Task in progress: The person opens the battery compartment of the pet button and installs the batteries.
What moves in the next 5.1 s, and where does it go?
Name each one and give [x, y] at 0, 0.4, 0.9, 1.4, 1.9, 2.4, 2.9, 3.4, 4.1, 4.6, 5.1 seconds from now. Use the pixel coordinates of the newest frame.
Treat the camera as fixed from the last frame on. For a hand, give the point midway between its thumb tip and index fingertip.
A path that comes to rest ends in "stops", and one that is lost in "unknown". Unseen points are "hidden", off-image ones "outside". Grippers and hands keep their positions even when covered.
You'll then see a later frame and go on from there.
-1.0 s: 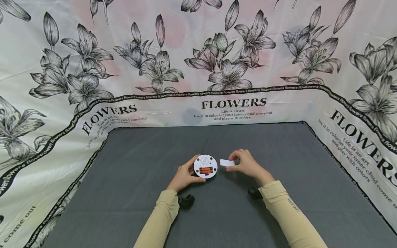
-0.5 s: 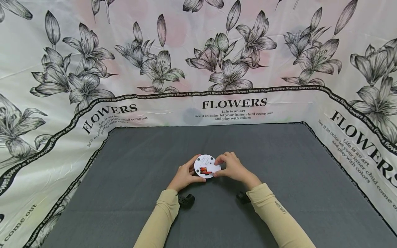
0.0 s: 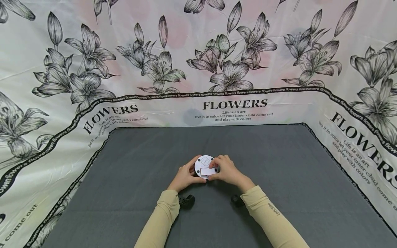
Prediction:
round white pet button with blue top: [205, 167] [206, 167] [206, 168] [206, 167] [206, 168] [206, 168] [206, 167] [207, 166] [212, 154] [212, 154] [212, 158]
left hand: [207, 166] [207, 166] [207, 166] [207, 166] [207, 166] [207, 167] [206, 167] [207, 166] [207, 151] [207, 156] [211, 157]
right hand: [212, 173] [211, 173] [211, 173] [212, 173] [213, 173] [215, 164] [215, 165] [216, 165] [222, 151] [220, 153] [219, 157]

